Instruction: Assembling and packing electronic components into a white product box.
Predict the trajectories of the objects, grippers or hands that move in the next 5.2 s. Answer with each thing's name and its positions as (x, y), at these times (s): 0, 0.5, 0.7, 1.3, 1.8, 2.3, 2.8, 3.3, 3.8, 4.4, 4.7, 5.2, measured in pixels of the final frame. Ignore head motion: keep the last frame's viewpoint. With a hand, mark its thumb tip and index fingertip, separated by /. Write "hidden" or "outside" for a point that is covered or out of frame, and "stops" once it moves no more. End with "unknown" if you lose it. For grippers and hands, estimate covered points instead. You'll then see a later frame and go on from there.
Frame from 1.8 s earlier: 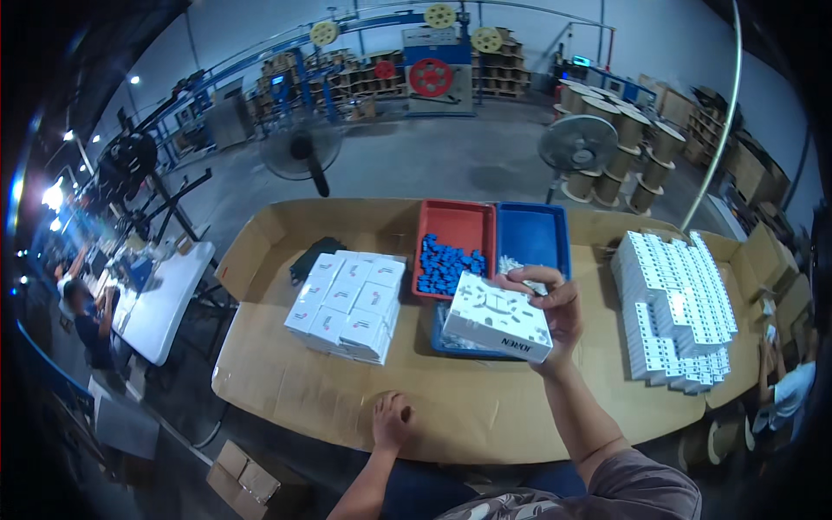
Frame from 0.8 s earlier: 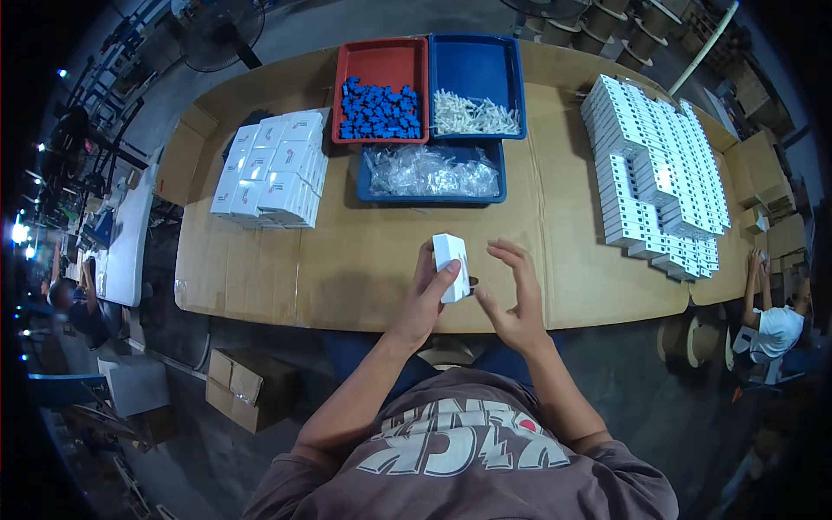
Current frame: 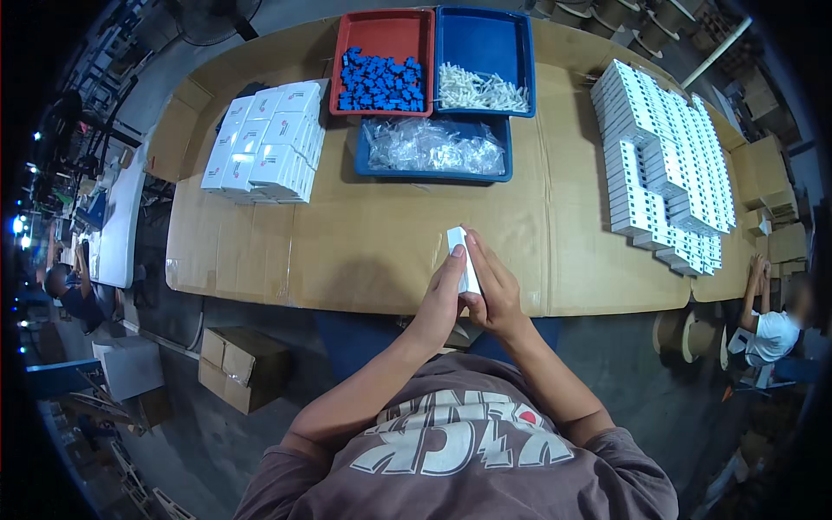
white plastic box base: (459, 260) (455, 262) (456, 267) (435, 262) (442, 267) (436, 260) (432, 265) (427, 271) (430, 278) (429, 278) (429, 284) (423, 303)
white plastic box lid: (468, 261) (465, 263) (469, 268) (445, 264) (451, 266) (446, 262) (442, 266) (442, 273) (439, 276) (438, 277) (438, 281) (434, 299)
left hand: (456, 252)/(478, 253) (451, 255)/(472, 250) (455, 260)/(471, 249) (437, 275)/(430, 235) (449, 288)/(437, 242) (437, 273)/(431, 233) (435, 282)/(427, 241) (431, 288)/(425, 246) (442, 304)/(424, 238) (431, 307)/(427, 249) (424, 308)/(428, 251) (422, 329)/(424, 266)
right hand: (459, 293)/(469, 237) (466, 289)/(466, 239) (482, 295)/(468, 240) (448, 299)/(448, 254) (458, 299)/(456, 259) (442, 302)/(448, 249) (447, 303)/(446, 257) (451, 302)/(446, 260) (440, 280)/(431, 256) (428, 288)/(428, 257) (442, 288)/(424, 292) (439, 302)/(427, 270)

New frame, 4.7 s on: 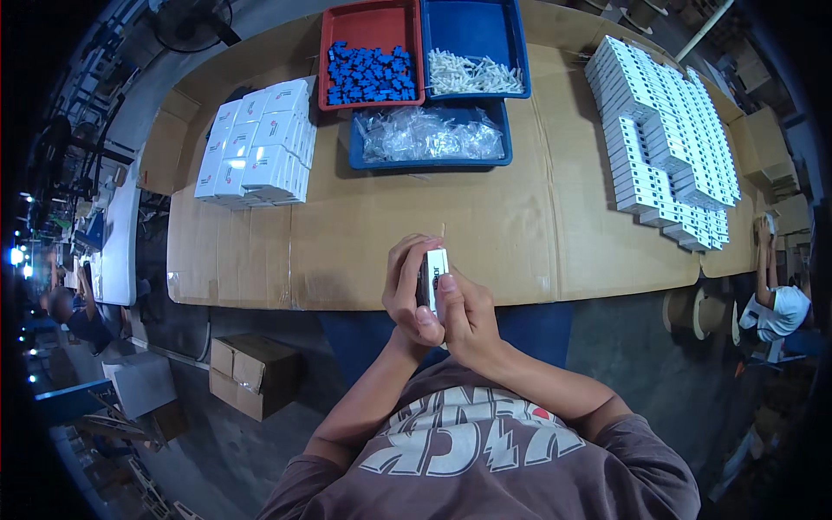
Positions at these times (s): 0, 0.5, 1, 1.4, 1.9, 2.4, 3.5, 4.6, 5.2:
white plastic box base: (434, 276) (429, 296) (429, 301) (430, 300) (410, 253) (448, 282) (427, 258) (451, 264) (442, 255)
white plastic box lid: (443, 272) (441, 290) (439, 295) (440, 294) (421, 254) (455, 281) (437, 256) (461, 260) (451, 254)
left hand: (431, 301)/(430, 241) (430, 324)/(427, 257) (420, 344)/(426, 265) (421, 338)/(427, 261) (385, 257)/(414, 216) (424, 245)/(467, 242) (424, 252)/(443, 247) (475, 304)/(430, 225) (453, 276)/(433, 227)
right hand: (448, 278)/(429, 284) (446, 293)/(431, 261) (445, 298)/(427, 263) (444, 297)/(427, 263) (438, 290)/(446, 233) (443, 318)/(443, 248) (452, 286)/(446, 249) (464, 253)/(445, 241) (446, 308)/(455, 240)

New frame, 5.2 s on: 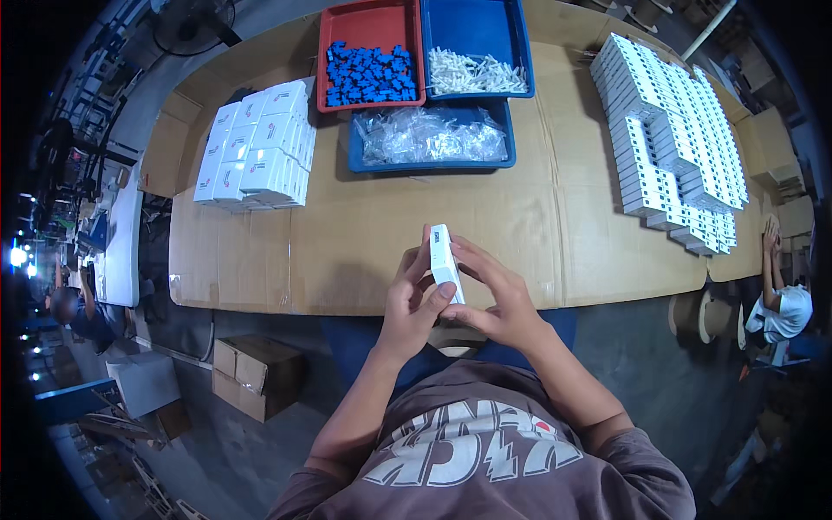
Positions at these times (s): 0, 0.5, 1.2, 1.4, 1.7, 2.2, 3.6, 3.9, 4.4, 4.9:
white plastic box base: (442, 263) (441, 265) (444, 268) (435, 277) (438, 267) (419, 276) (411, 298) (423, 270) (437, 294) (446, 268)
white plastic box lid: (451, 263) (451, 265) (454, 268) (454, 272) (449, 266) (428, 274) (422, 296) (433, 266) (444, 294) (456, 263)
left hand: (452, 285)/(433, 234) (452, 289)/(431, 234) (453, 294)/(436, 244) (446, 296)/(434, 250) (449, 300)/(418, 237) (431, 338)/(406, 236) (410, 329)/(396, 253) (435, 308)/(400, 228) (415, 265)/(448, 257) (421, 262)/(454, 251)
right hand: (446, 318)/(455, 248) (451, 306)/(451, 255) (456, 304)/(458, 259) (459, 303)/(456, 263) (455, 282)/(453, 243) (415, 295)/(422, 252) (435, 309)/(420, 260) (445, 286)/(430, 249) (434, 327)/(428, 261) (463, 284)/(447, 244)

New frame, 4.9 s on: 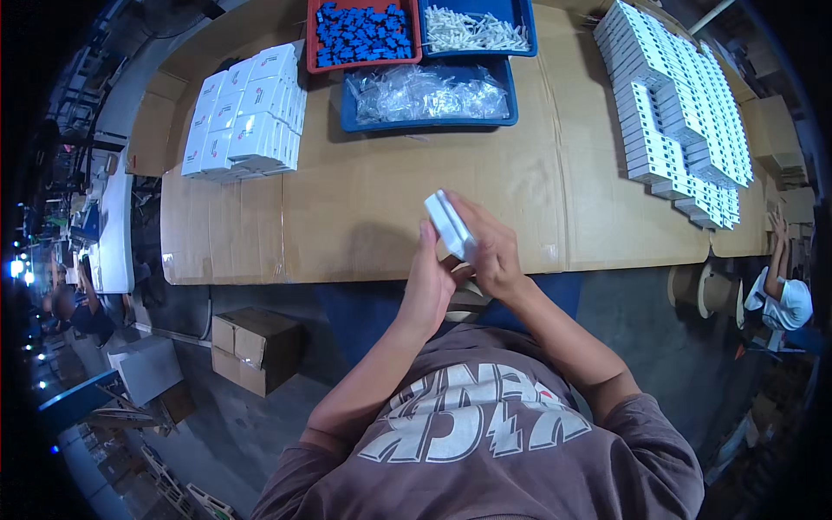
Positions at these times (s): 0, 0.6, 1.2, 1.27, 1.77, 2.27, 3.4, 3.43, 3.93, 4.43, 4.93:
white plastic box base: (446, 227) (418, 231) (422, 233) (421, 232) (420, 232) (449, 235) (429, 239) (429, 238) (429, 256) (419, 234) (442, 261)
white plastic box lid: (456, 222) (428, 227) (432, 230) (431, 230) (431, 229) (458, 233) (439, 235) (439, 234) (438, 250) (431, 232) (450, 258)
left hand: (419, 221)/(453, 211) (409, 219)/(431, 210) (413, 226)/(438, 225) (412, 225)/(437, 225) (424, 231)/(407, 198) (460, 262)/(427, 200) (453, 286)/(419, 206) (450, 279)/(418, 207) (428, 277)/(420, 223) (412, 265)/(411, 208) (411, 233)/(456, 220)
right hand: (464, 244)/(447, 203) (446, 260)/(433, 218) (445, 254)/(444, 225) (445, 255)/(444, 225) (454, 254)/(442, 219) (455, 245)/(455, 200) (427, 242)/(432, 212) (427, 242)/(429, 213) (438, 256)/(422, 243) (445, 249)/(437, 214) (439, 300)/(436, 230)

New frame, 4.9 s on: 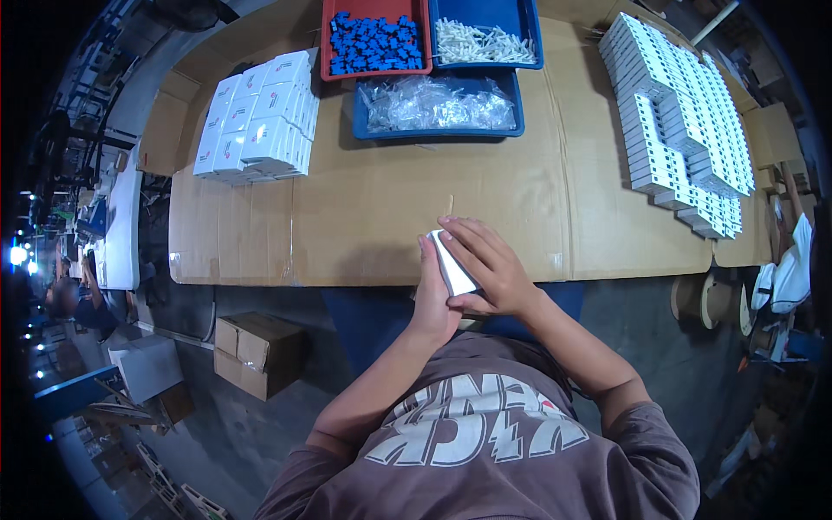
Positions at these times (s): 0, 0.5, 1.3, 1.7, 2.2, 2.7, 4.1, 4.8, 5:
white plastic box base: (450, 266) (450, 271) (441, 226) (436, 239) (435, 240) (438, 248) (456, 258) (440, 241) (438, 241)
white plastic box lid: (458, 264) (457, 267) (452, 221) (446, 237) (445, 238) (447, 244) (467, 255) (449, 241) (448, 241)
left hand: (420, 239)/(464, 228) (421, 245)/(459, 233) (461, 257)/(426, 203) (429, 232)/(452, 227) (436, 235)/(455, 242) (436, 243)/(455, 249) (451, 251)/(473, 250) (448, 251)/(434, 218) (446, 252)/(433, 219)
right hand: (446, 304)/(445, 236) (451, 306)/(446, 239) (477, 254)/(461, 223) (459, 270)/(457, 234) (457, 267)/(455, 236) (461, 272)/(457, 241) (473, 276)/(462, 230) (458, 275)/(453, 234) (457, 273)/(450, 233)

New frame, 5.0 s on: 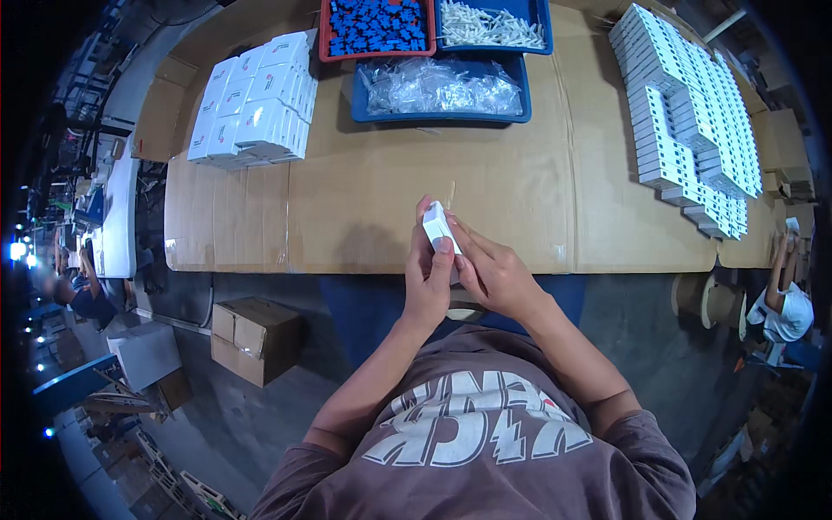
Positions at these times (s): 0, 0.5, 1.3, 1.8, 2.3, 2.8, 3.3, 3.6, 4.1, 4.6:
white plastic box base: (437, 229) (439, 232) (430, 235) (439, 242) (435, 239) (450, 259) (446, 252) (456, 243) (433, 223) (423, 215)
white plastic box lid: (447, 229) (447, 228) (440, 233) (448, 239) (445, 237) (458, 258) (454, 247) (509, 206) (486, 212) (486, 210)
left hand: (446, 240)/(432, 205) (455, 252)/(425, 201) (440, 254)/(421, 200) (445, 260)/(433, 212) (453, 261)/(431, 203) (417, 220)/(464, 214) (421, 227)/(461, 221) (416, 221)/(461, 215) (434, 242)/(407, 199) (416, 242)/(396, 197)
right hand: (457, 263)/(450, 220) (472, 248)/(460, 213) (424, 246)/(429, 214) (450, 246)/(435, 245) (452, 235)/(439, 230) (446, 284)/(435, 221) (450, 284)/(442, 233) (527, 209)/(501, 178) (496, 218)/(498, 190) (488, 229)/(477, 188)

